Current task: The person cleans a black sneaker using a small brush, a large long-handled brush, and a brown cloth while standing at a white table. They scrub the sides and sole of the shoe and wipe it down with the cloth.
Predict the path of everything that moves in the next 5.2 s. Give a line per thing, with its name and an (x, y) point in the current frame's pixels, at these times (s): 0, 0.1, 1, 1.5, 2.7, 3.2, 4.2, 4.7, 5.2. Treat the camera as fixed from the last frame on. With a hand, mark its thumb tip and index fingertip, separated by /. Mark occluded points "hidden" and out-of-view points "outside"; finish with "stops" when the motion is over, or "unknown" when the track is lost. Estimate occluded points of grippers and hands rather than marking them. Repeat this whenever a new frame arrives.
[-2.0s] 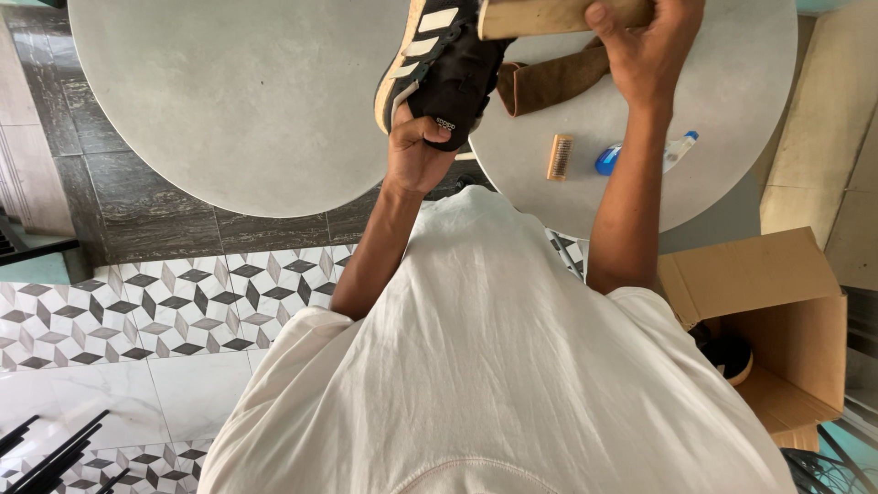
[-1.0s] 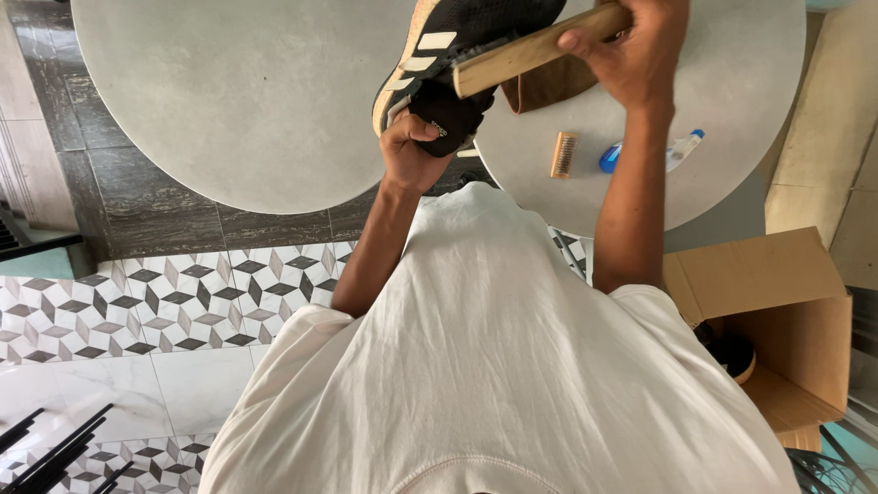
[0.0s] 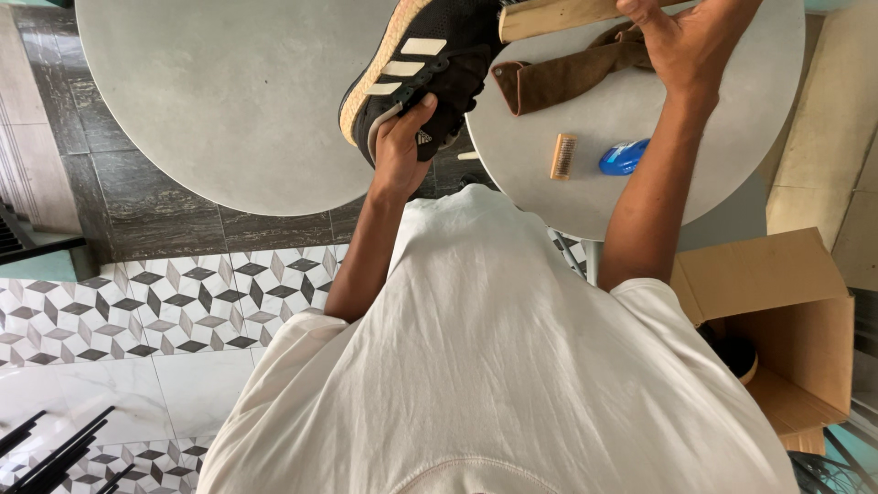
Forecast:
black sneaker with white stripes: (423, 69) (425, 66) (430, 62) (427, 63) (438, 62) (433, 62) (444, 61) (438, 56) (435, 64)
large long-handled wooden brush: hidden hidden (562, 22) (558, 18) (538, 52) (561, 34) (536, 56) (520, 60) (548, 38)
left hand: (428, 95)/(450, 88) (428, 92)/(450, 86) (432, 86)/(455, 78) (430, 89)/(455, 80) (350, 78)/(436, 47) (334, 87)/(427, 54) (347, 91)/(433, 62) (354, 92)/(438, 65) (367, 96)/(450, 74)

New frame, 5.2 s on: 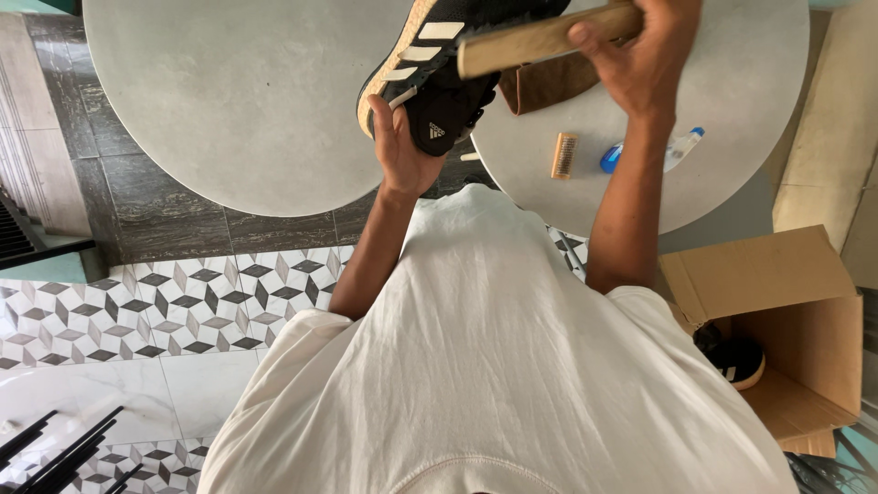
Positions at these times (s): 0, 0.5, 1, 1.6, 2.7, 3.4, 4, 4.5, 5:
black sneaker with white stripes: (436, 66) (438, 66) (443, 68) (443, 61) (469, 64) (458, 78) (435, 65) (420, 37) (425, 40)
large long-handled wooden brush: (549, 38) (581, 22) (570, 30) (562, 41) (593, 18) (506, 26) (461, 40) (457, 55) (453, 26)
left hand: (369, 98)/(451, 76) (365, 95)/(439, 67) (362, 89)/(440, 60) (351, 84)/(429, 52) (452, 108)/(461, 89) (461, 123)/(453, 149) (460, 106)/(470, 108) (423, 49)/(432, 41) (426, 59)/(461, 52)
right hand: (571, 49)/(616, 26) (607, 38)/(653, 4) (591, 42)/(634, 14) (579, 44)/(621, 16) (526, 23)/(565, 33) (513, 64)/(526, 8) (478, 101)/(481, 46) (476, 123)/(473, 73) (459, 79)/(463, 20)

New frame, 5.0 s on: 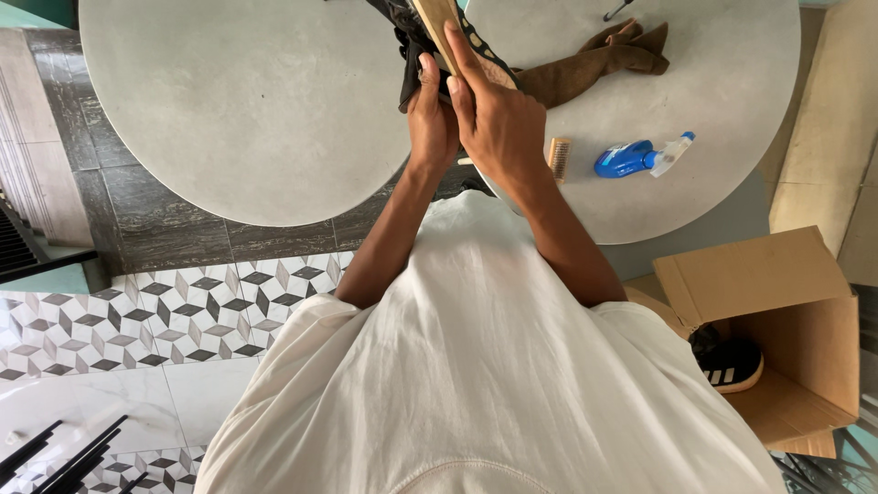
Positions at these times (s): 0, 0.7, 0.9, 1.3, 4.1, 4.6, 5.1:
black sneaker with white stripes: (418, 44) (396, 47) (392, 38) (429, 53) (428, 103) (424, 94) (422, 79)
large long-handled wooden brush: (444, 30) (428, 47) (437, 62) (451, 25) hidden (456, 54) (497, 45)
left hand: (420, 63)/(455, 55) (369, 43)/(380, 17) (352, 27)/(380, 21) (444, 73)/(465, 61) (405, 72)/(410, 110) (380, 55)/(401, 50) (402, 61)/(422, 81)
right hand: (452, 82)/(454, 23) (456, 114)/(455, 65) (467, 126)/(465, 80) (467, 64)/(472, 8) (521, 26)/(538, 39) (487, 83)/(483, 41) (507, 70)/(508, 19)

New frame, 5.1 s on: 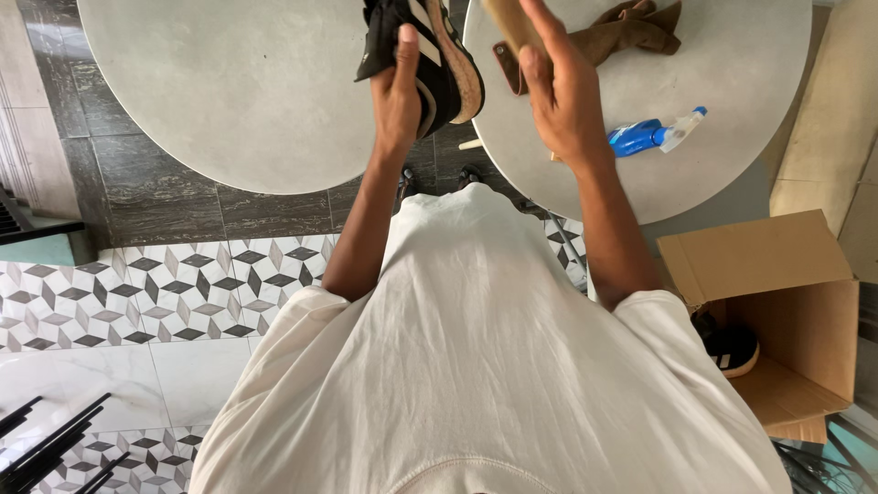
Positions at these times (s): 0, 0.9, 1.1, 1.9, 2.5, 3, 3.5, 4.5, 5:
black sneaker with white stripes: (428, 58) (413, 47) (432, 57) (447, 55) (457, 61) (418, 57) (439, 55) (426, 48) (405, 48)
large long-handled wooden brush: (510, 23) (452, 55) (459, 36) (491, 12) (513, 11) (473, 38) (469, 36) (462, 31) (446, 45)
left hand: (408, 37)/(427, 60) (377, 17)/(396, 61) (400, 27)/(427, 57) (461, 55)/(466, 38) (453, 54)/(455, 40) (392, 22)/(405, 42) (440, 43)/(442, 44) (424, 37)/(432, 56) (391, 26)/(403, 60)
right hand: (519, 50)/outside (485, 125)/(481, 79) (472, 92)/(475, 42) (499, 29)/outside (519, 17)/(515, 1) (503, 85)/(501, 53) (531, 10)/outside (478, 82)/(483, 36) (473, 101)/(473, 58)

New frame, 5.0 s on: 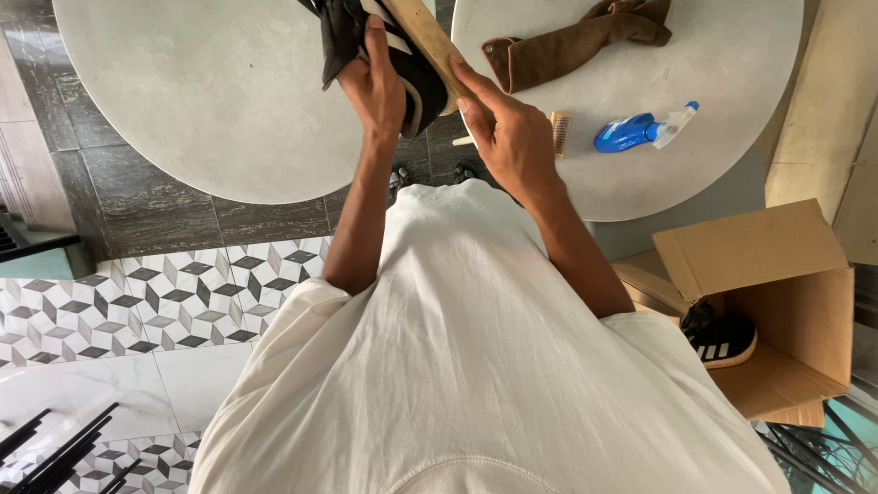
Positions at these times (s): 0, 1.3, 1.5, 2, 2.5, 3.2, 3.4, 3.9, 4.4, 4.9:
black sneaker with white stripes: (391, 48) (375, 51) (371, 47) (387, 52) (352, 41) (393, 45) (381, 42) (379, 46) (404, 57) (368, 51)
large long-handled wooden brush: (431, 44) (437, 61) (430, 57) (427, 41) (448, 80) (436, 46) (439, 52) (484, 39) (454, 31) (420, 53)
left hand: (376, 26)/(390, 61) (342, 19)/(354, 73) (346, 25)/(356, 70) (372, 33)/(383, 60) (299, 5)/(322, 60) (361, 5)/(374, 58) (342, 1)/(354, 51) (347, 4)/(360, 28) (385, 18)/(393, 28) (335, 12)/(354, 41)
right hand: (460, 100)/(458, 56) (479, 124)/(471, 81) (472, 126)/(464, 80) (460, 102)/(458, 54) (489, 139)/(481, 97) (463, 100)/(459, 58) (477, 116)/(473, 74) (501, 83)/(498, 41) (453, 55)/(453, 1) (452, 117)/(450, 69)

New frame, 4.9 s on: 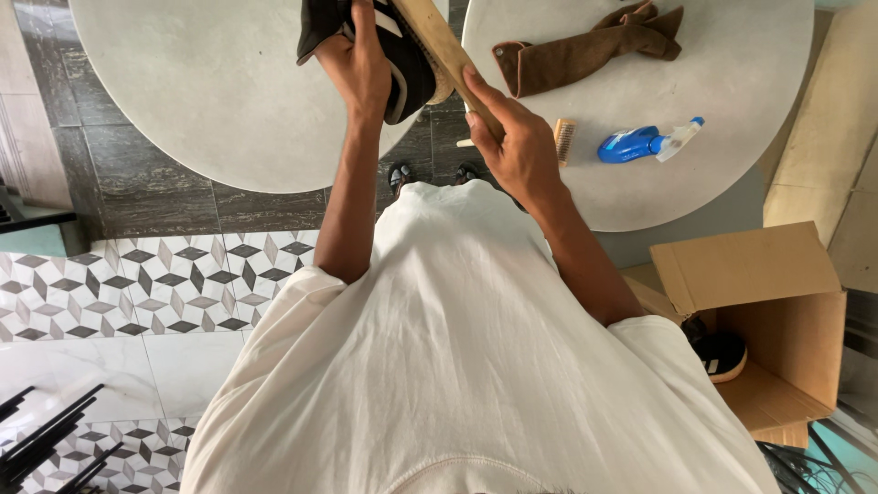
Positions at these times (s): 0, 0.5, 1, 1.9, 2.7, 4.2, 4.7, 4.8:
black sneaker with white stripes: (388, 44) (372, 33) (393, 37) (367, 30) (360, 36) (377, 30) (364, 31) (364, 29)
large long-handled wooden brush: (444, 49) (466, 78) (505, 60) (481, 106) (467, 69) (445, 27) (473, 50) (508, 44)
left hand: (359, 2)/(375, 33) outside/(336, 45) outside/(370, 37) outside/(336, 43) outside/(331, 41) (356, 10)/(372, 28) (314, 1)/(342, 39) outside/(332, 39)
right hand: (470, 116)/(473, 67) (496, 144)/(496, 99) (522, 121)/(526, 71) (514, 159)/(513, 117) (508, 137)/(507, 97) (460, 72)/(461, 24) (507, 122)/(505, 83) (517, 106)/(519, 63)

